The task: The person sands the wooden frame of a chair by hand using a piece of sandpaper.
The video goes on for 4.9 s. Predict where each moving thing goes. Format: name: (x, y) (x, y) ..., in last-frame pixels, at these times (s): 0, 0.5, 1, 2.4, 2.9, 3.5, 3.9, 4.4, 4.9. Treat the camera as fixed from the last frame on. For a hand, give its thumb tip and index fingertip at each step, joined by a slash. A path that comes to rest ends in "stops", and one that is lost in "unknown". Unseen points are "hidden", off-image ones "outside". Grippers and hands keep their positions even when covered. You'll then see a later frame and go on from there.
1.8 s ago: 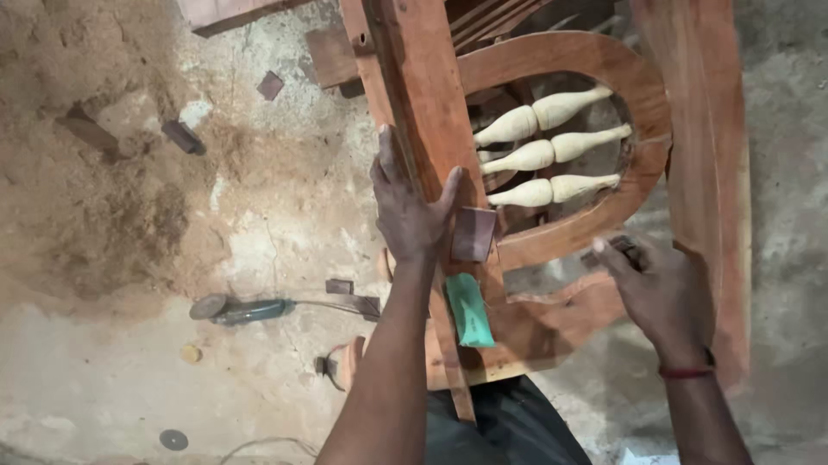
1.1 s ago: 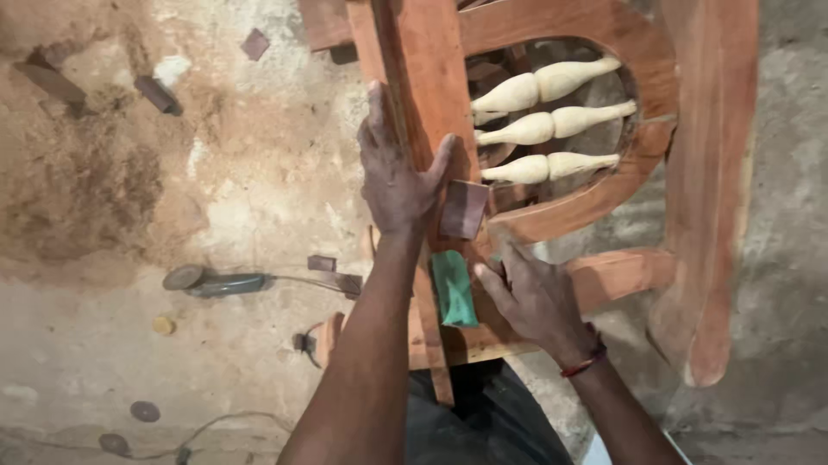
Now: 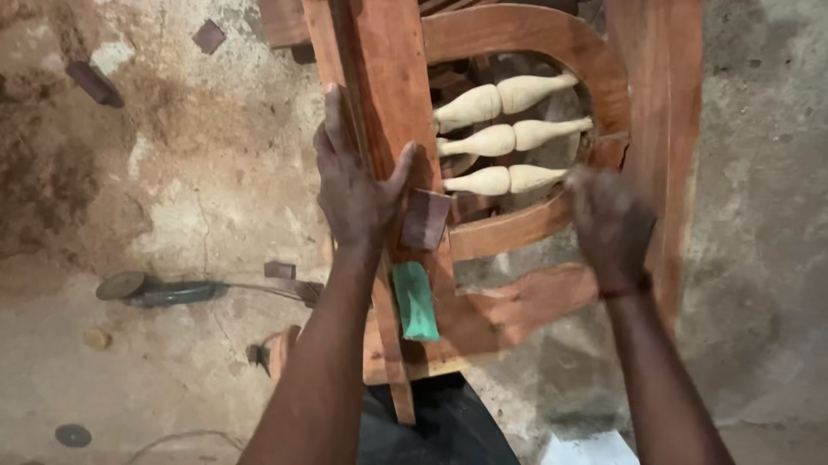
small folded piece of sandpaper: (573, 178) (622, 132) (548, 188) (626, 199) (548, 201) (548, 197) (549, 195) (604, 191) (579, 156)
left hand: (415, 150)/(331, 91) (416, 143)/(334, 87) (413, 148)/(334, 87) (380, 140)/(326, 92) (435, 151)/(421, 81) (463, 54)/outside (461, 50)/outside (501, 190)/(509, 145) (504, 198)/(502, 150)
right hand: (574, 186)/(587, 191) (606, 150)/(608, 148) (547, 210)/(550, 191) (622, 208)/(633, 197) (543, 207)/(554, 192) (544, 212)/(555, 199) (549, 206)/(558, 191) (599, 208)/(607, 191) (592, 190)/(581, 158)

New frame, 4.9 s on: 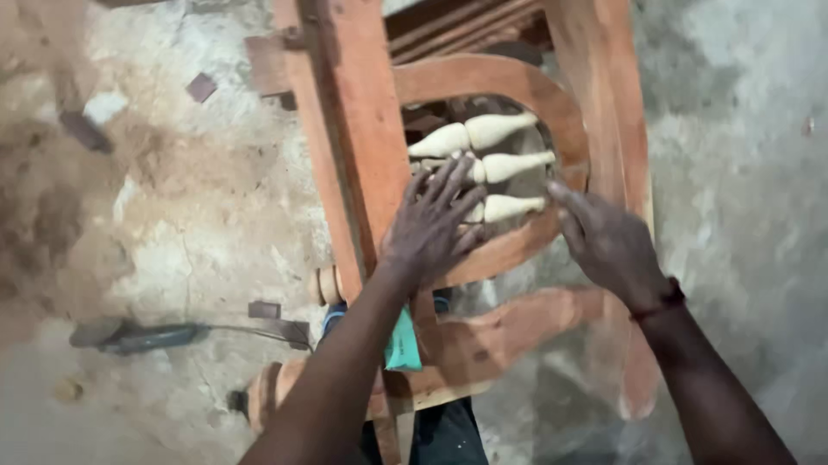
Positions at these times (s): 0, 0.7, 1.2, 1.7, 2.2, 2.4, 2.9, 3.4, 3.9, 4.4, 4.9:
small folded piece of sandpaper: (554, 187) (555, 188) (556, 190) (555, 199) (556, 192) (554, 187) (552, 184) (543, 180) (561, 186) (547, 185) (534, 178)
left hand: (486, 228)/(482, 183) (487, 236)/(469, 205) (484, 228)/(467, 192) (488, 220)/(461, 190) (487, 218)/(456, 190) (484, 216)/(455, 191) (484, 213)/(462, 195) (465, 210)/(455, 178) (481, 217)/(447, 206) (613, 287)/(563, 296) (609, 285)/(557, 296)
right hand: (568, 219)/(556, 189) (563, 207)/(549, 184) (564, 202)/(557, 181) (566, 213)/(556, 190) (568, 204)/(554, 188) (590, 208)/(553, 189) (583, 201)/(549, 185) (584, 199)/(550, 180) (598, 206)/(558, 183) (580, 192)/(538, 182) (564, 187)/(534, 171)

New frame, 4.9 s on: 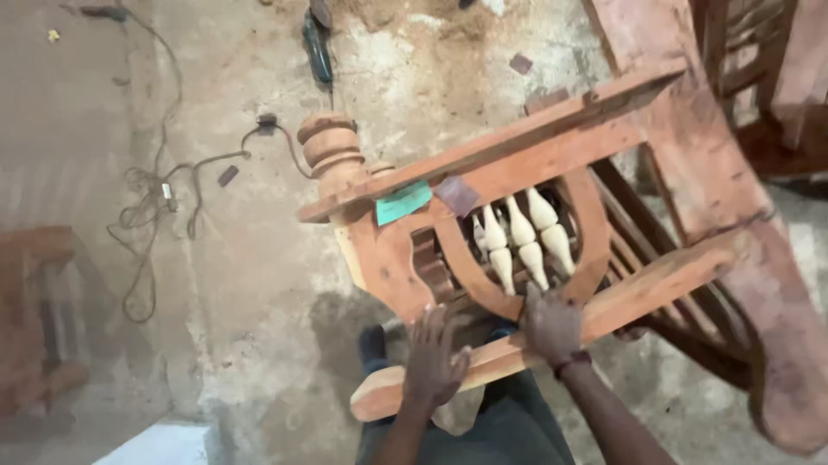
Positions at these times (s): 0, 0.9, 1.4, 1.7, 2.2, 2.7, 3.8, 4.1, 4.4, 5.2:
small folded piece of sandpaper: (532, 289) (530, 291) (535, 288) (535, 293) (538, 294) (539, 292) (507, 296) (509, 302) (510, 310) (549, 176)
left hand: (471, 350)/(452, 315) (448, 175)/(447, 152) (445, 169)/(446, 146) (459, 178)/(479, 139) (563, 193)/(610, 169) (563, 197)/(611, 172) (597, 236)/(596, 219) (600, 238)/(606, 224) (600, 236)/(604, 230) (582, 165)/(586, 165)
right hand: (530, 313)/(537, 289) (518, 322)/(533, 288) (519, 323)/(538, 285) (509, 317)/(537, 290) (511, 307)/(539, 296) (503, 310)/(538, 297) (501, 285)/(499, 303) (503, 287)/(501, 305) (507, 291)/(501, 308) (560, 175)/(550, 165)

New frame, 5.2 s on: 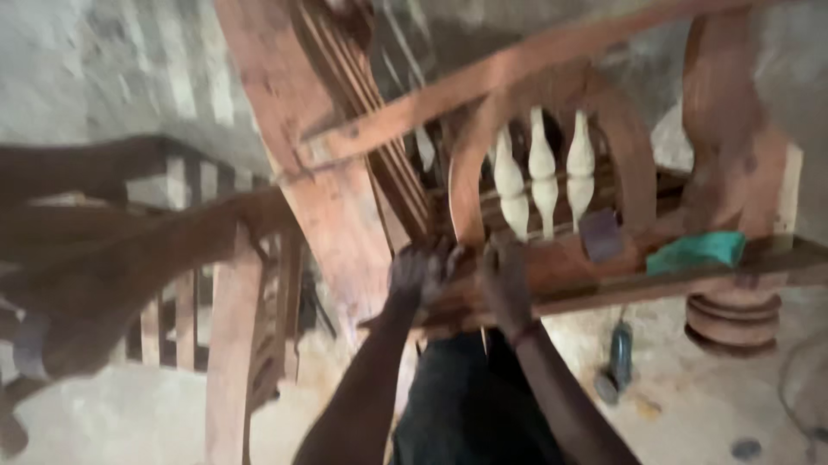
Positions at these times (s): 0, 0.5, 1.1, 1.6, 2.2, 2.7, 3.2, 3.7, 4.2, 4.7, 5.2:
small folded piece of sandpaper: (495, 244) (487, 236) (489, 224) (491, 213) (481, 209) (480, 202) (482, 186) (485, 174) (488, 167) (489, 191) (487, 162)
left hand: (460, 251)/(450, 246) (450, 240)/(444, 235) (451, 241)/(451, 237) (445, 253)/(439, 245) (447, 234)/(452, 219) (451, 250)/(451, 233) (438, 218)/(436, 204) (436, 225)/(429, 207) (440, 209)/(432, 188) (440, 242)/(436, 216) (435, 222)/(430, 195)
right hand: (487, 246)/(489, 254) (482, 255)/(488, 246) (481, 230)/(480, 236) (472, 250)/(485, 227) (475, 220)/(480, 196) (476, 209)/(478, 184) (474, 196)/(481, 183) (477, 189)/(477, 169) (479, 180)/(480, 156) (482, 207)/(482, 190) (481, 171)/(478, 152)

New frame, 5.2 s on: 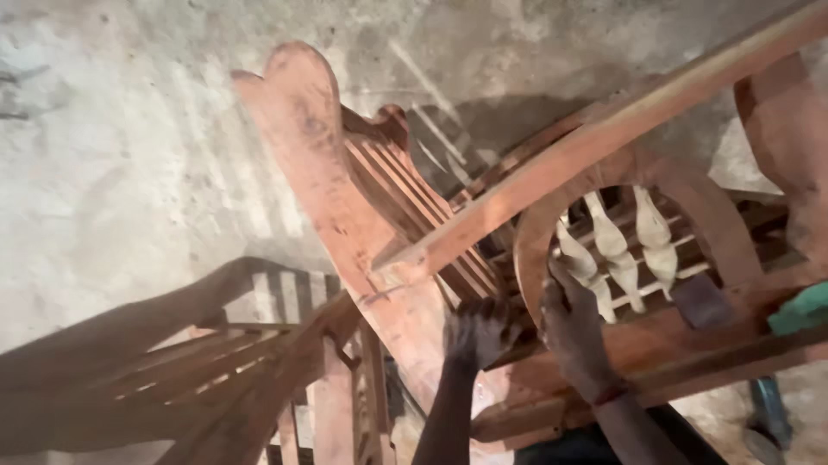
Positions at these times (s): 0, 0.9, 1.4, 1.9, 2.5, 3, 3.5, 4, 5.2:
small folded piece of sandpaper: (552, 266) (556, 280) (560, 287) (562, 299) (572, 324) (575, 336) (581, 344) (582, 343) hidden
left hand: (510, 320)/(498, 293) (523, 353)/(505, 338) (519, 350)/(506, 334) (511, 337)/(493, 321) (514, 339)/(496, 306) (512, 332)/(495, 323) (504, 320)/(491, 299) (515, 329)/(498, 291) (513, 327)/(502, 311)
right hand: (549, 278)/(541, 257) (544, 271)/(549, 294) (545, 284)/(548, 299) (551, 298)/(556, 286) (562, 337)/(559, 311) (570, 348)/(569, 324) (578, 350)/(579, 362) (580, 345)/(573, 369) outside

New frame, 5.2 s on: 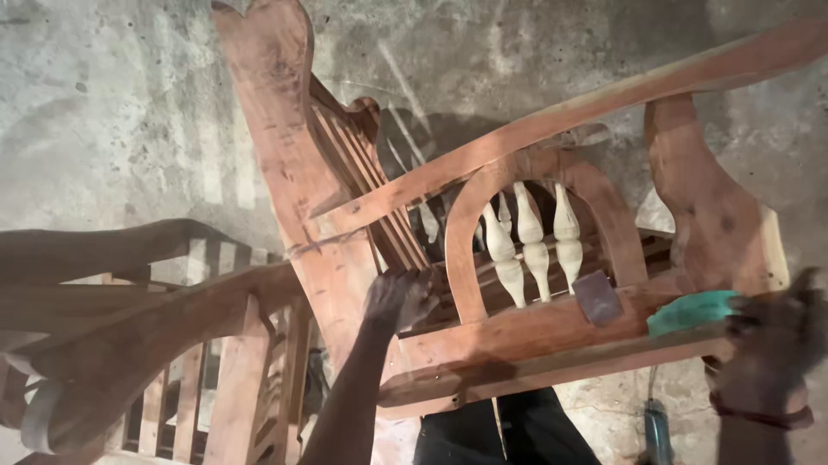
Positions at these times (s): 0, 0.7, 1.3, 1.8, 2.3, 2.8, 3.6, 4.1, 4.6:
small folded piece of sandpaper: hidden (488, 322) (480, 312) (474, 298) (472, 271) (477, 257) (593, 247) (523, 195) (497, 204)
left hand: (432, 291)/(426, 277) (433, 299)/(429, 274) (432, 291)/(425, 271) (434, 286)/(425, 273) (432, 297)/(423, 277) (438, 298)/(426, 277) (433, 299)/(427, 279) (438, 291)/(421, 293) (437, 294)/(426, 290)
right hand: (777, 299)/(751, 288) (487, 330)/(490, 304) (476, 322)/(479, 302) (473, 295)/(475, 271) (473, 265)/(472, 255) (477, 257)/(475, 250) (572, 242)/(569, 258) (514, 188)/(529, 179) (491, 201)/(501, 193)

